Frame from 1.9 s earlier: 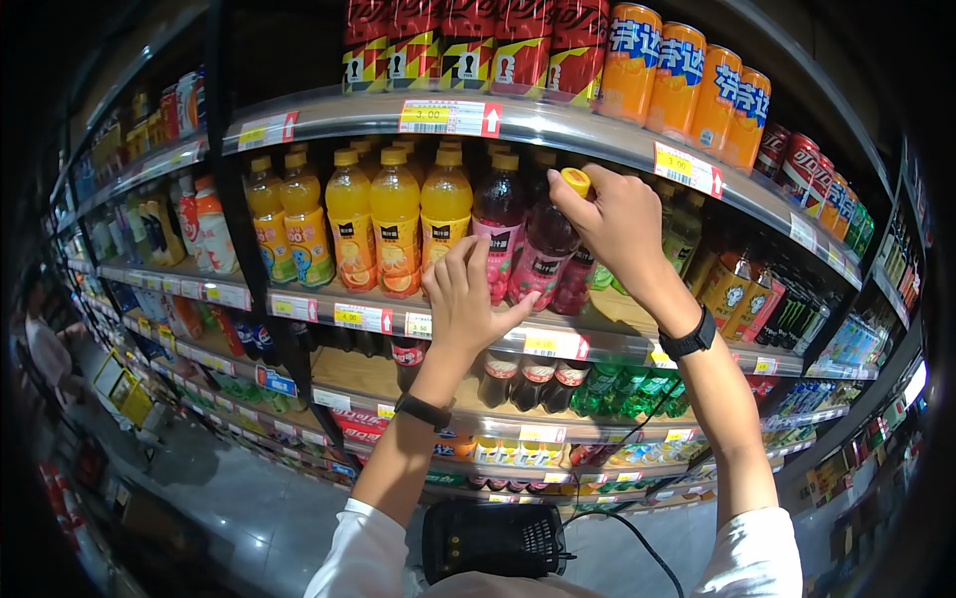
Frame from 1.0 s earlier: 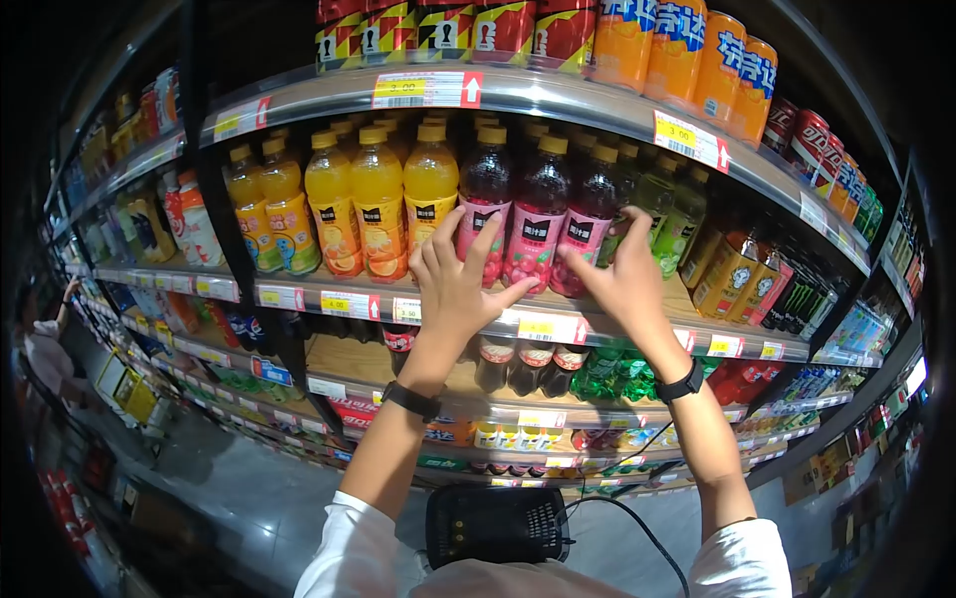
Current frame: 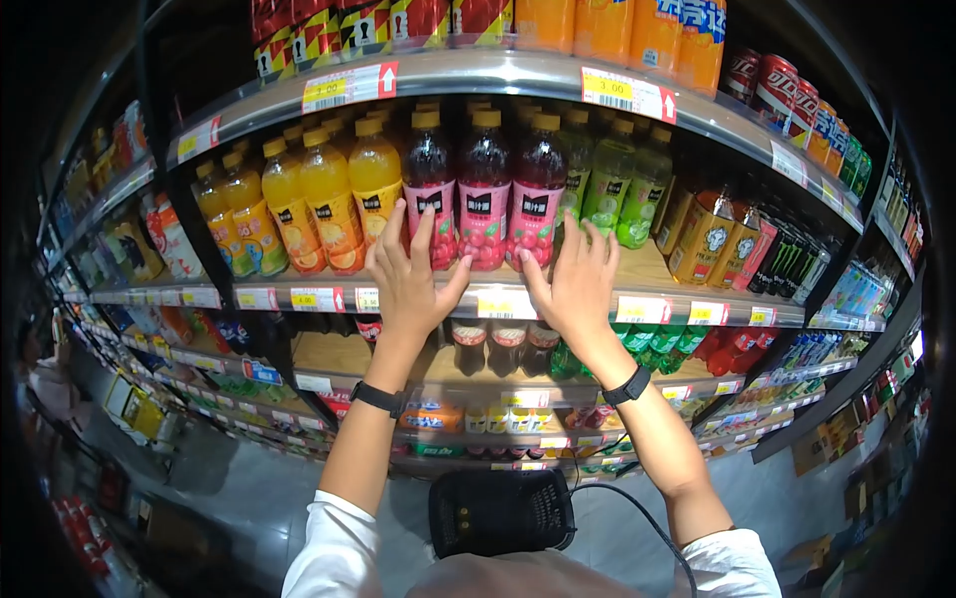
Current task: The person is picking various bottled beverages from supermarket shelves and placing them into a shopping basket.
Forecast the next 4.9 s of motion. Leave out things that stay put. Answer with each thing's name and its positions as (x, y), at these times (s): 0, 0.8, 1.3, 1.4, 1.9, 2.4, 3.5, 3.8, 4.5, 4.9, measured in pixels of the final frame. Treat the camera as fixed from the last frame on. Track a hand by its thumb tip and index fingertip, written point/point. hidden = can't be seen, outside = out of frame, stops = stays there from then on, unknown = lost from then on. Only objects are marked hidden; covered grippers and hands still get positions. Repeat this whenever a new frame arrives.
green juice bottle with yellow cap: hidden hidden (444, 517) (444, 517) (453, 520) (443, 523) (403, 513) (399, 491) (562, 309) (640, 221)
green juice bottle with yellow cap: hidden hidden (460, 533) (460, 533) (460, 533) (460, 533) (503, 530) (561, 547) hidden hidden
left hand: (465, 255)/(428, 205) (425, 496)/(405, 479) (453, 556)/(444, 555) (456, 555)/(449, 555) (451, 553)/(448, 553) (467, 541)/(459, 529) (414, 520)/(425, 512) (417, 514)/(422, 492) (580, 353)/(548, 290) (661, 248)/(604, 198)
right hand: (525, 254)/(569, 211) (509, 414)/(520, 378) (489, 524)/(481, 515) (477, 528)/(472, 520) (454, 521)/(453, 514) (453, 518)/(460, 520) (502, 534)/(504, 523) (564, 546)/(574, 536) (590, 560)/(598, 560) (612, 541)/(618, 541)

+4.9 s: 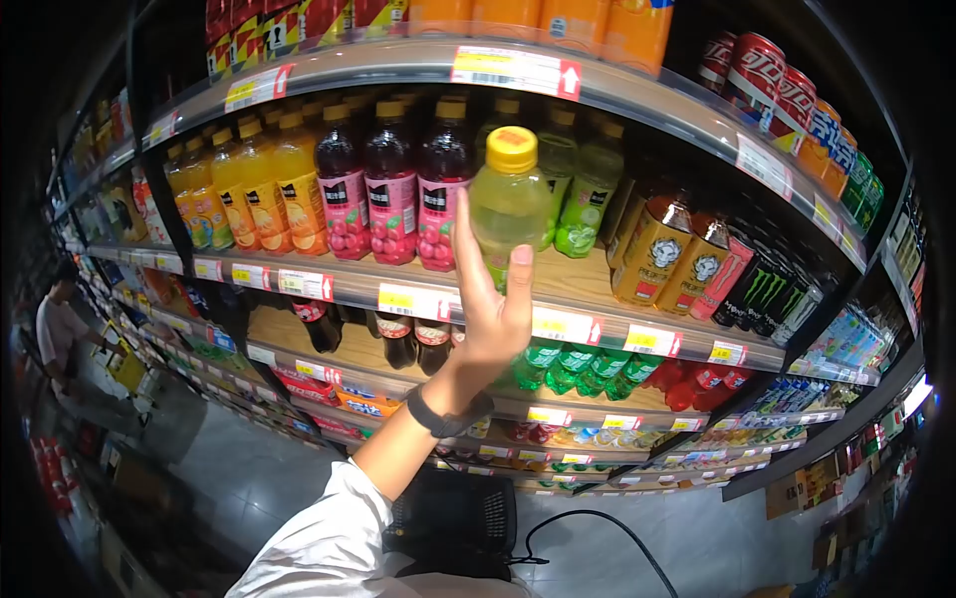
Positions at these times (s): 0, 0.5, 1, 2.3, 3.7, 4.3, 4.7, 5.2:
green juice bottle with yellow cap: (508, 209) (539, 201) (526, 187) hidden (500, 183) stops
green juice bottle with yellow cap: hidden hidden hidden hidden (648, 247) (588, 225) (576, 201) (564, 194)
left hand: (534, 244)/(471, 183) (569, 236)/(502, 175) (553, 213)/(504, 179) unknown

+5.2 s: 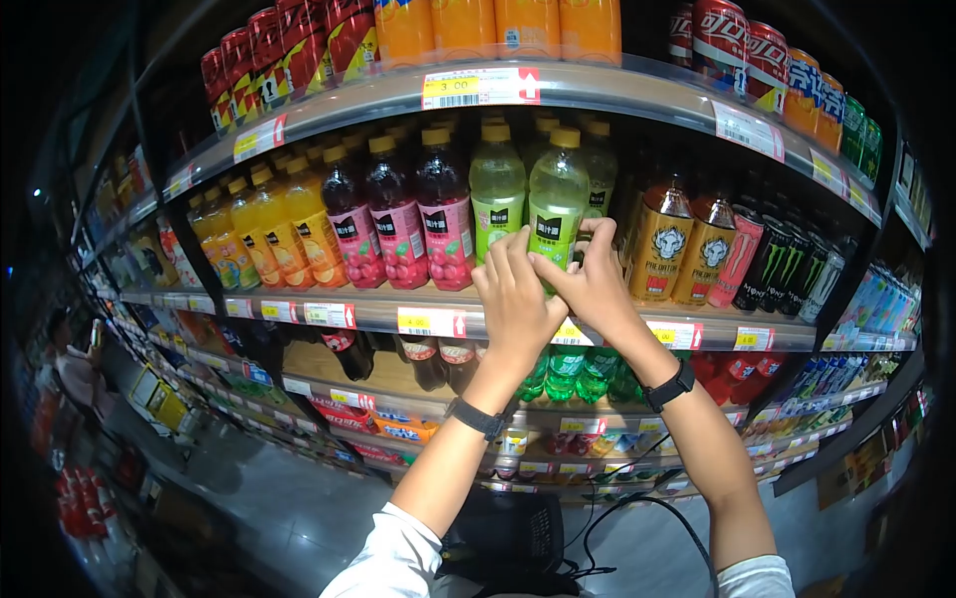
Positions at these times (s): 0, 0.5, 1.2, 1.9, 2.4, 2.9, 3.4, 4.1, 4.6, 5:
left hand: (568, 263)/(527, 224) (568, 266)/(534, 232) (558, 281)/(542, 258) (556, 295)/(547, 270) (555, 305)/(546, 280) (543, 322)/(540, 292) (459, 457)/(446, 431) (424, 572)/(418, 572) (420, 563)/(421, 565) (417, 560)/(418, 563)
right hand: (538, 251)/(581, 219) (544, 253)/(577, 219) (546, 268)/(582, 215) (549, 281)/(584, 217) (549, 290)/(592, 218) (543, 293)/(587, 226) (507, 340)/(546, 285) (480, 538)/(475, 531) (433, 556)/(436, 550) (435, 560)/(436, 559)

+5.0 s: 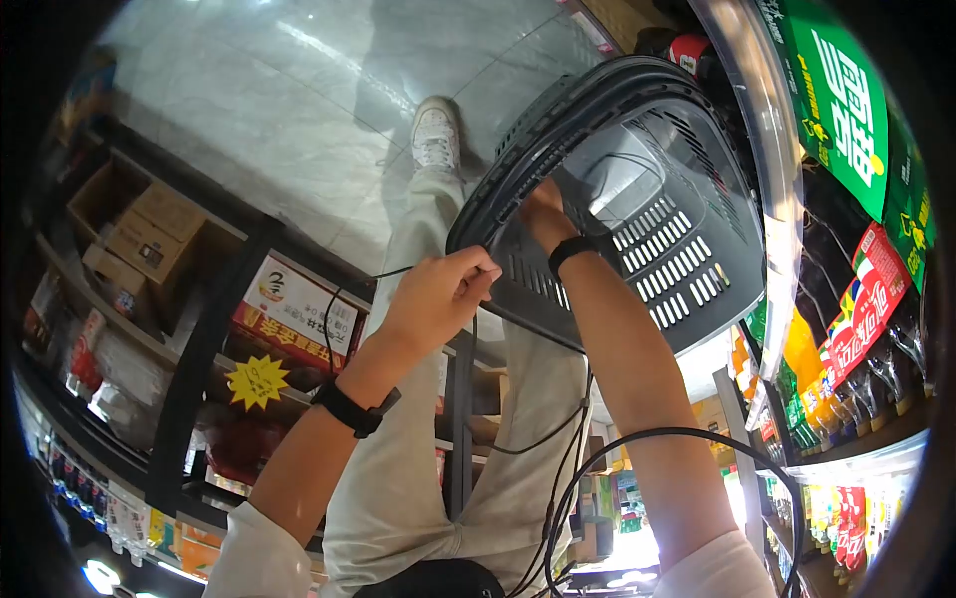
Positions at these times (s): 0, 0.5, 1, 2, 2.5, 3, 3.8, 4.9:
green juice bottle with yellow cap: (545, 186) (548, 184) (643, 380) hidden hidden hidden hidden hidden
left hand: (493, 272)/(485, 273) (509, 277)/(496, 282) (584, 422)/(587, 344) unknown
right hand: (498, 181)/(500, 170) (551, 204)/(570, 182) (677, 443)/(697, 408) unknown

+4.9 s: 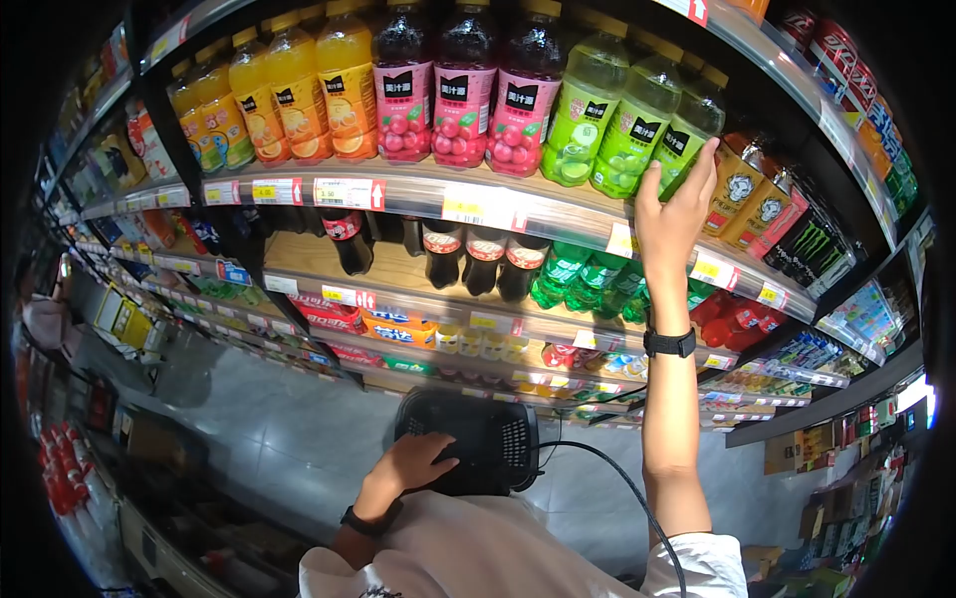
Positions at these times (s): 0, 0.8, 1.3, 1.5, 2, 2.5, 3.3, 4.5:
green juice bottle with yellow cap: (684, 138) (689, 133) (686, 135) (687, 136) (688, 132) (690, 138) (661, 169) (661, 169)
left hand: (456, 457)/(451, 436) (436, 472)/(431, 448) (429, 466)/(425, 442) (431, 467)/(428, 443) (437, 474)/(432, 449) (439, 475)/(434, 451) (429, 494)/(420, 479) (320, 246)/(293, 223)
right hand: (659, 160)/(713, 134) (667, 160)/(723, 133) (670, 167)/(709, 158) (671, 168)/(710, 158) (673, 164)/(726, 148) (681, 183)/(725, 156) (544, 368)/(538, 359) (472, 541)/(475, 542)

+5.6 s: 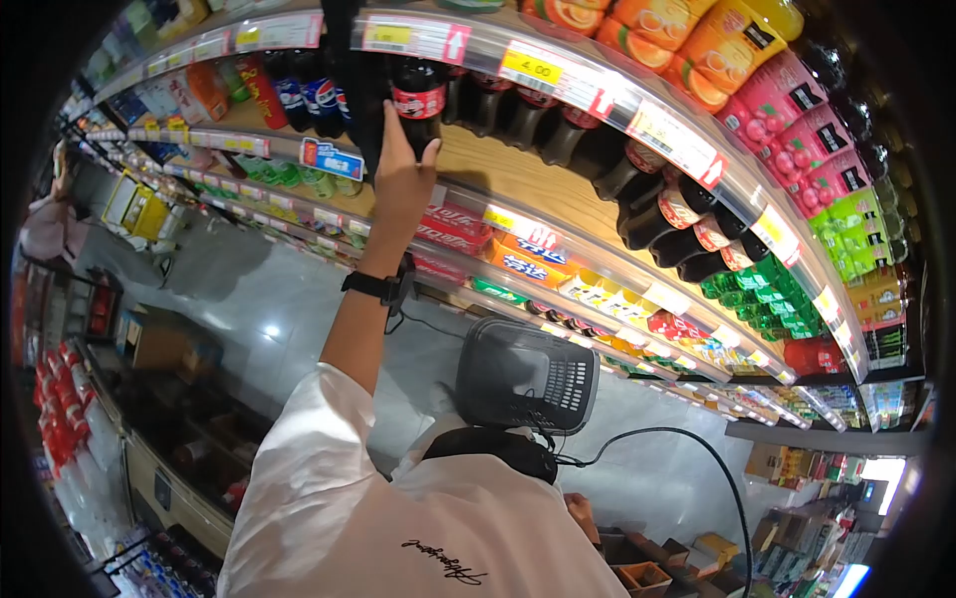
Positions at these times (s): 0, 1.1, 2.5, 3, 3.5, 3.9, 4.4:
cola bottle with cream and red label: (633, 164) (635, 173) (643, 200) (643, 200) (643, 200) hidden hidden
pale yellow drink bottle with white cap: hidden hidden hidden (707, 341) (692, 418) (623, 434) (551, 396)
left hand: (437, 136)/(389, 100) (646, 186)/(626, 154) (598, 388)/(591, 370) (660, 389)/(655, 358) (690, 436)/(688, 418) (633, 444)/(623, 431) (530, 425)/(519, 409)
right hand: (562, 491)/(562, 492) (565, 506)/(563, 507) (672, 303)/(675, 300) (704, 348)/(717, 336) (713, 389)/(711, 385) (647, 409)/(649, 412) (560, 404)/(569, 394)

